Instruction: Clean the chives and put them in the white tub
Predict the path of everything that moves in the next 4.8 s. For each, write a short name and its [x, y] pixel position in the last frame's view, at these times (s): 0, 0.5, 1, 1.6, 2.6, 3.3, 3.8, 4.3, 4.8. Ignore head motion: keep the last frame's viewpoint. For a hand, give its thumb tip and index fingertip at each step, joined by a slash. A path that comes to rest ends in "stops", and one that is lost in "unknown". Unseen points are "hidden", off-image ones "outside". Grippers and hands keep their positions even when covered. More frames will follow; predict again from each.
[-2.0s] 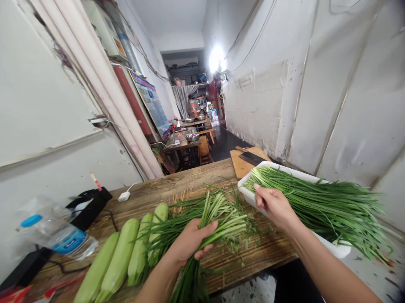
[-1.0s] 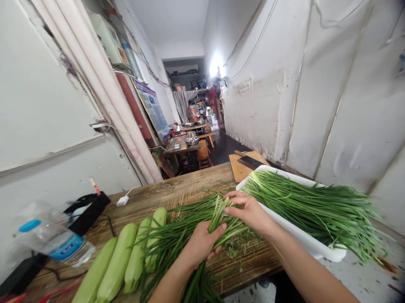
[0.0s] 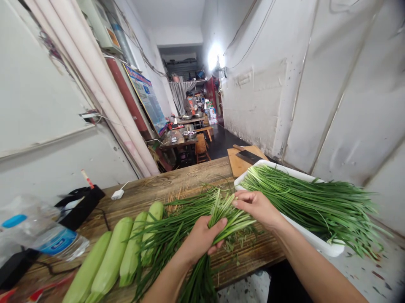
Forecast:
bunch of green chives: [206, 247] [203, 249] [202, 250] [200, 248] [185, 251] [182, 253] [188, 248] [191, 246] [183, 250]
left hand: [229, 218]/[223, 236] [225, 218]/[223, 231] [226, 221]/[221, 235] [224, 221]/[221, 233] [209, 220]/[202, 236] [208, 219]/[200, 235] [214, 220]/[209, 232] [216, 220]/[209, 232] [209, 221]/[204, 234]
right hand: [231, 202]/[238, 212] [237, 195]/[238, 203] [225, 215]/[225, 215] [225, 208]/[231, 208] [226, 183]/[229, 189] [213, 210]/[215, 211] [218, 210]/[215, 210] [223, 198]/[225, 198] [213, 202]/[218, 206]

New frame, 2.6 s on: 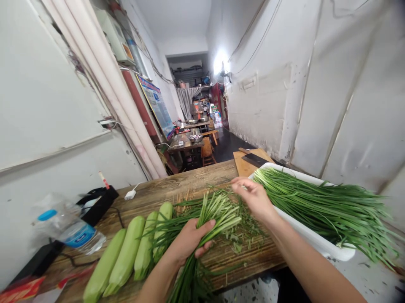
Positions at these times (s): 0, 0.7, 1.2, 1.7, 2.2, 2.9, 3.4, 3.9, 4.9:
bunch of green chives: [196, 247] [192, 249] [198, 245] [201, 243] [194, 247] [201, 243] [204, 242] [205, 248] [201, 247]
left hand: [217, 220]/[211, 235] [216, 219]/[209, 234] [222, 220]/[218, 231] [224, 219]/[218, 231] [217, 221]/[213, 233] [224, 213]/[224, 220] [230, 215]/[228, 219] [235, 221]/[228, 231] [226, 221]/[220, 232]
right hand: [234, 184]/[236, 190] [221, 210]/[223, 211] [226, 209]/[223, 210] [231, 199]/[232, 199] [221, 202]/[225, 207] [232, 206]/[231, 207] [232, 211]/[232, 210] [241, 207]/[246, 212] [233, 194]/[236, 207]

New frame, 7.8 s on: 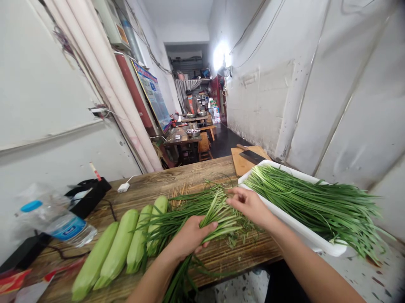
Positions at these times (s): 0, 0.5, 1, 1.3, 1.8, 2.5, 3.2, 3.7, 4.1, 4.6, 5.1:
left hand: [222, 222]/[214, 233] [226, 222]/[218, 230] [228, 225]/[222, 231] [225, 220]/[222, 231] [228, 222]/[224, 229] [228, 222]/[221, 231] [225, 230]/[218, 240] [226, 232]/[218, 243] [227, 233]/[217, 243] [226, 230]/[217, 241] [226, 232]/[220, 240]
right hand: [226, 201]/[226, 198] [226, 207]/[233, 219] [226, 213]/[229, 218] [233, 212]/[245, 216] [228, 204]/[235, 211] [225, 216]/[228, 221] [236, 199]/[237, 206] [237, 204]/[246, 212] [224, 214]/[231, 221] [225, 214]/[225, 209] [239, 195]/[238, 204]

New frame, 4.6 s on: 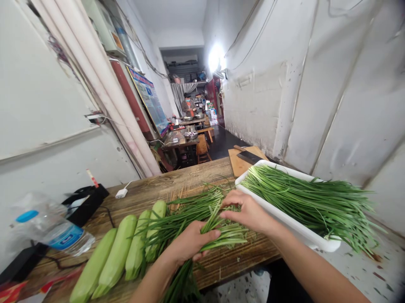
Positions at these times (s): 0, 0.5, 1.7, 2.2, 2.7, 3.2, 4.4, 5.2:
left hand: [223, 232]/[216, 243] [224, 233]/[218, 241] [218, 226]/[211, 236] [221, 224]/[212, 234] [220, 224]/[218, 233] [208, 230]/[214, 211] [227, 237]/[223, 247] [229, 243]/[222, 251]
right hand: [222, 215]/[222, 210] [235, 196]/[235, 205] [236, 189]/[239, 199] [217, 207]/[224, 215] [231, 217]/[231, 225] [242, 199]/[240, 212] [234, 197]/[238, 204] [236, 191]/[240, 203]

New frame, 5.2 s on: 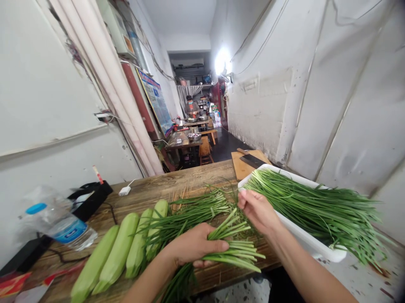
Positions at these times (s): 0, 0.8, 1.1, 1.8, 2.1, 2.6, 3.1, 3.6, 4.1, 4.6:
bunch of green chives: [199, 252] [196, 253] [198, 252] [197, 252] [197, 251] [197, 252] [197, 253] [196, 243] [207, 238] [220, 238]
left hand: [231, 246]/[224, 254] [230, 244]/[217, 253] [231, 245]/[219, 253] [230, 242]/[219, 251] [228, 239]/[219, 248] [229, 241]/[220, 249] [226, 235]/[221, 245] [210, 236]/[217, 213] [212, 228]/[223, 207] [225, 242]/[214, 203]
right hand: [240, 194]/[242, 206] [227, 218]/[232, 221] [223, 224]/[219, 225] [222, 220]/[221, 223] [239, 193]/[253, 202] [222, 222]/[222, 229] [238, 204]/[241, 212] [248, 198]/[246, 205] [233, 235]/[211, 222] [219, 211]/[215, 217]

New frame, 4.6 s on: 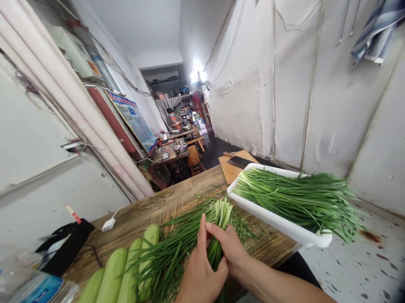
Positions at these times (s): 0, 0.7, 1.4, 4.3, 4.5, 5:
bunch of green chives: [213, 254] [213, 259] [217, 261] [284, 187] [288, 188] [290, 192]
left hand: [219, 257]/[202, 217] [211, 225]/[210, 219] [200, 215]/[200, 230] unknown
right hand: [207, 225]/[205, 232] [189, 243]/[191, 232] [196, 255]/[202, 255] [250, 176]/[257, 172] [253, 176]/[260, 176] [231, 255]/[229, 236]

